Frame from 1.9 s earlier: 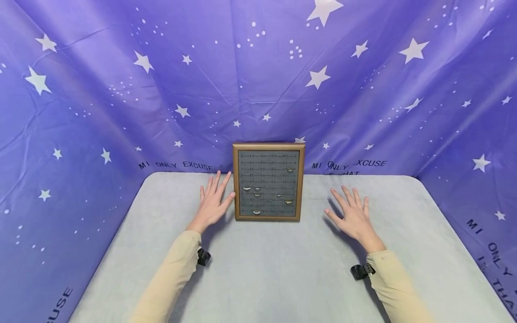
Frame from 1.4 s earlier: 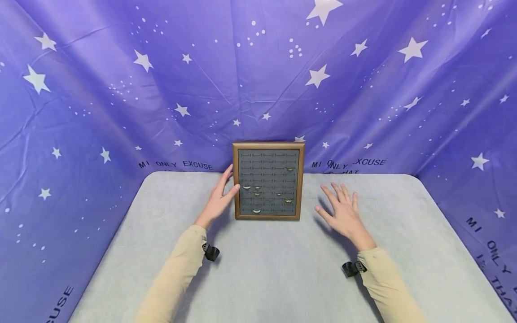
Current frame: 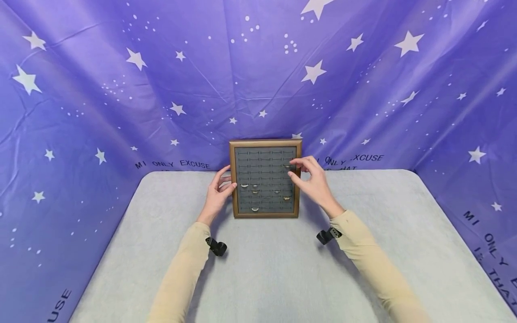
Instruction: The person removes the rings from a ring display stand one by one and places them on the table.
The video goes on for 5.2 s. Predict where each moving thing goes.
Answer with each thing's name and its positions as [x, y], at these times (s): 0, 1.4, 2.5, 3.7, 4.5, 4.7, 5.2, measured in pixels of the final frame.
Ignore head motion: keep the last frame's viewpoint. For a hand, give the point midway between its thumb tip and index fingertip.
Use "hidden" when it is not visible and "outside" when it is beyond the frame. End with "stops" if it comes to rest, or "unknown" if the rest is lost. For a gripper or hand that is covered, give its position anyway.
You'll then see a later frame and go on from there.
thin gold ring: [287, 166] [285, 170] [301, 186] [320, 213] stops
right hand: [293, 169] [292, 171] [306, 187] [325, 213] [325, 213] [323, 211] [320, 204]

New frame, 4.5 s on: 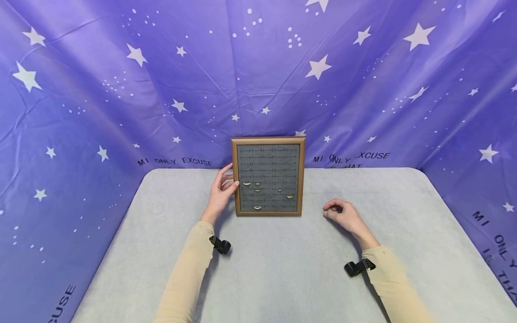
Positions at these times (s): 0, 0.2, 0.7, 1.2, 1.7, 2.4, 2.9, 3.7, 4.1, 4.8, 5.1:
right hand: [329, 212] [327, 210] [324, 203] [312, 199] [302, 194] [281, 186] [268, 185] [249, 186] stops

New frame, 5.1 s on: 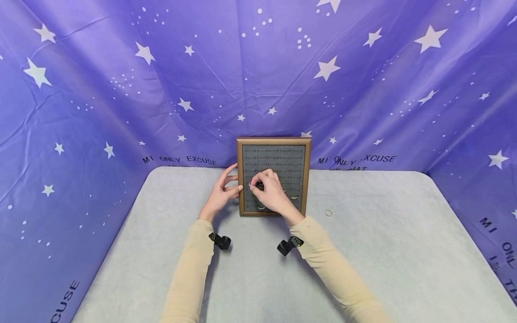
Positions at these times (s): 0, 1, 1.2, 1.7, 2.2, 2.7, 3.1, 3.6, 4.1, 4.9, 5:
silver ring: [251, 187] [264, 184] [269, 184] [279, 188] [289, 192] [300, 194] [308, 199] [320, 202] [333, 206] [343, 211] [344, 212]
right hand: [255, 188] [269, 185] [274, 185] [285, 190] [295, 194] [305, 197] [314, 201] [326, 203] [339, 207] [350, 213] [351, 214]

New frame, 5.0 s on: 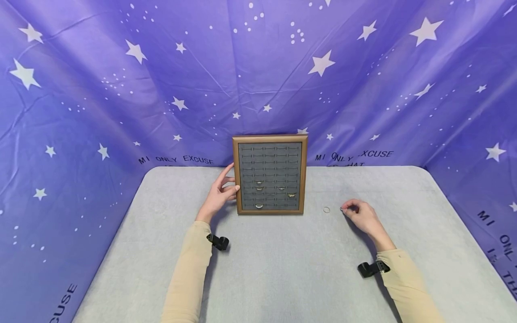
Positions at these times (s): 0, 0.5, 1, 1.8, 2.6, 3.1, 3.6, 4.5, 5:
right hand: [349, 211] [350, 211] [335, 209] [315, 209] [291, 195] [277, 188] [265, 182] [261, 187] [264, 187]

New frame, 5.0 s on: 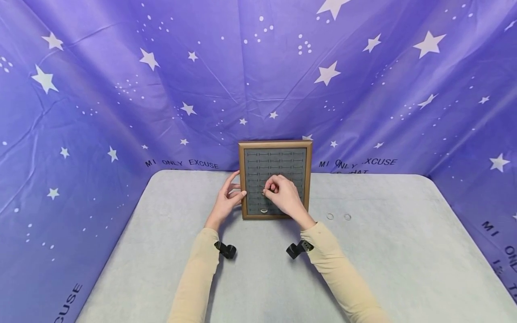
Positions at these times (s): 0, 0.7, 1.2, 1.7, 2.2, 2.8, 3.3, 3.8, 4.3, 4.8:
thin metal ring: [264, 191] [270, 194] [275, 201] [286, 204] [301, 212] [313, 213] [328, 215] [342, 215] [359, 217] [366, 217]
right hand: [269, 191] [274, 195] [281, 202] [292, 206] [305, 213] [319, 217] [333, 218] [349, 217] [366, 221] [373, 221]

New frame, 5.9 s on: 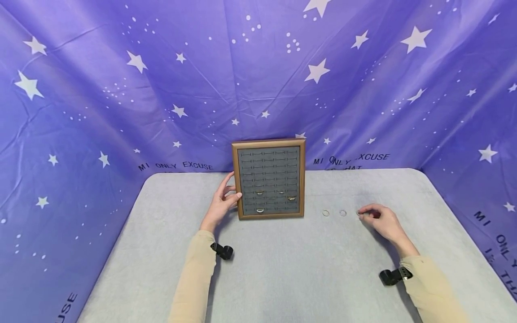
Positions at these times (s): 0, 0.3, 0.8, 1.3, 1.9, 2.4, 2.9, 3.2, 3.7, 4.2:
right hand: [366, 215] [360, 212] [332, 206] [316, 197] [295, 189] [274, 194] [265, 196] stops

